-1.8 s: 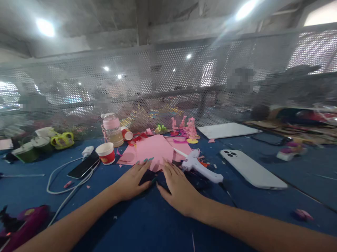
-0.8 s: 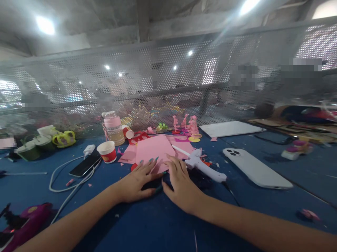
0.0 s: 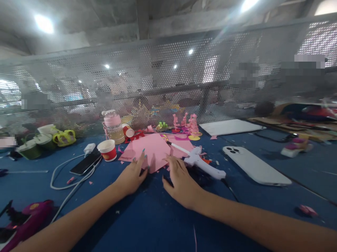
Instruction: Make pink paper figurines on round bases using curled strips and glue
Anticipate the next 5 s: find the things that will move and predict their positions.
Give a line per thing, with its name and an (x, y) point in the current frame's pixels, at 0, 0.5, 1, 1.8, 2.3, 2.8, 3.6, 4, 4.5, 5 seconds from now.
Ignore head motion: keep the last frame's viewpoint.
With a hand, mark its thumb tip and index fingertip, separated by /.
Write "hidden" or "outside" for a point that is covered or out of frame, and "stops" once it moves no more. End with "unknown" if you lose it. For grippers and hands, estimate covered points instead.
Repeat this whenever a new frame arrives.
large pink paper sheet: (151, 151) (151, 152) (147, 150) (131, 144) (127, 147) (136, 153) (136, 149) stops
white hot glue gun: (197, 160) (197, 160) (197, 160) (197, 160) hidden hidden (192, 158) (190, 158) (175, 144) (167, 156)
small pink paper piece: hidden hidden hidden hidden hidden hidden (152, 169) (153, 169) (148, 162) (154, 167)
left hand: (147, 169)/(148, 154) (152, 176)/(148, 155) (139, 168)/(151, 159) (131, 152)/(134, 151) (128, 156)/(131, 159) (138, 157)/(134, 144) (148, 158)/(141, 150) (153, 161)/(146, 158) (155, 165)/(147, 155) (159, 172)/(156, 155)
right hand: (167, 176)/(161, 160) (167, 176)/(162, 161) (167, 176)/(162, 161) (169, 169)/(163, 159) unknown

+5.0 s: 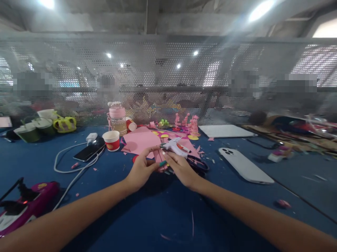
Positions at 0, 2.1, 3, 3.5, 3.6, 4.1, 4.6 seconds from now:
blue-handled scissors: (192, 162) hidden (177, 163) stops
small pink paper piece: (159, 157) (158, 154) (143, 124) (149, 127) (151, 124) (155, 127) (159, 130)
left hand: (165, 162)/(161, 148) (165, 165)/(157, 144) (150, 137)/(146, 109) (155, 140)/(152, 116) (154, 135)/(149, 119) (155, 141)/(150, 117) (153, 133)/(156, 120)

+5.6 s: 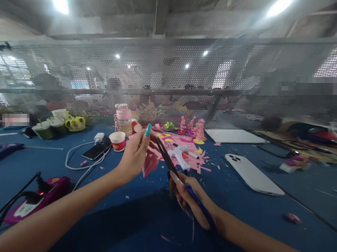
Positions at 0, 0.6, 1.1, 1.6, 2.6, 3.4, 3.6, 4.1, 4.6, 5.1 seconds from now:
blue-handled scissors: (174, 172) (190, 159) (190, 160) (196, 171) (191, 172) (177, 177) stops
small pink paper piece: (151, 162) (166, 187) (170, 175) (173, 166) (161, 152) (155, 141) stops
left hand: (151, 133)/(157, 140) (167, 192)/(166, 174) (171, 167)/(165, 159) (168, 154)/(165, 158) (154, 139)/(152, 152) (147, 125)/(147, 140) (147, 125)/(147, 141) (148, 126)/(149, 141) stops
right hand: (173, 179)/(172, 191) (189, 157)/(182, 171) (184, 159)/(183, 172) (169, 177)/(184, 177) (174, 171)/(177, 181) (167, 183)/(180, 198) (167, 182)/(182, 197) (169, 183)/(182, 199) (167, 182)/(181, 198) (168, 181)/(179, 197)

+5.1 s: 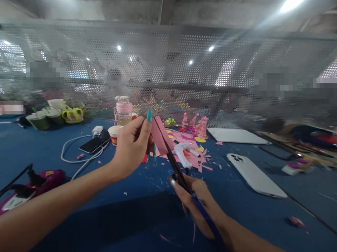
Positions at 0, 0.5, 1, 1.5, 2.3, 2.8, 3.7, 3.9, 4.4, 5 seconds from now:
small pink paper piece: (161, 136) (161, 136) (161, 136) (161, 136) (163, 138) (166, 141) stops
left hand: (152, 120)/(151, 137) (154, 119)/(151, 137) (154, 119)/(151, 137) (154, 119)/(151, 137) (156, 120)/(151, 140) (158, 125)/(152, 144) (158, 125)/(152, 144) (158, 125)/(151, 145) (159, 125)/(151, 145) (160, 126)/(152, 146)

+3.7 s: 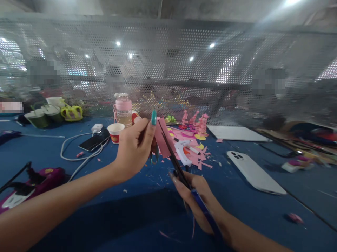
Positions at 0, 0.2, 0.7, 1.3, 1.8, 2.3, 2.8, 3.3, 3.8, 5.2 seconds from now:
small pink paper piece: (164, 138) (164, 138) (164, 138) (164, 138) (164, 138) (167, 144) stops
left hand: (157, 122)/(151, 142) (157, 122)/(150, 142) (158, 122)/(150, 143) (159, 122)/(151, 143) (159, 122)/(152, 142) (161, 127)/(157, 146) (161, 127)/(158, 145) (161, 128)/(156, 145) stops

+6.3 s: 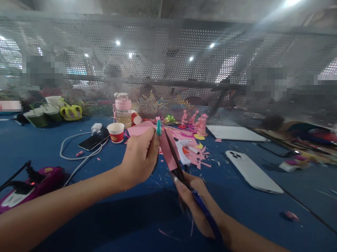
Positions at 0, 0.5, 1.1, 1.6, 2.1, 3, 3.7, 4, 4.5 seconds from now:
blue-handled scissors: (182, 176) (182, 177) (182, 179) (183, 181) (183, 182) (200, 152) (210, 159) (222, 168) (222, 168)
small pink paper piece: (168, 149) (169, 150) (169, 151) (170, 154) (171, 154) (156, 154) (150, 157) (150, 159) hidden
left hand: (159, 133)/(156, 150) (160, 133)/(157, 149) (158, 133)/(156, 149) (160, 135)/(158, 152) (161, 136)/(158, 153) (154, 141)/(152, 152) (148, 146)/(151, 142) (136, 137)/(138, 136) (161, 156)/(166, 144)
right hand: (173, 177)/(179, 195) (172, 176)/(178, 194) (171, 177)/(177, 193) (171, 177)/(175, 193) (167, 178)/(176, 194) (191, 149)/(195, 160) (206, 150)/(213, 150) (180, 161)/(174, 149) (173, 158)/(166, 156)

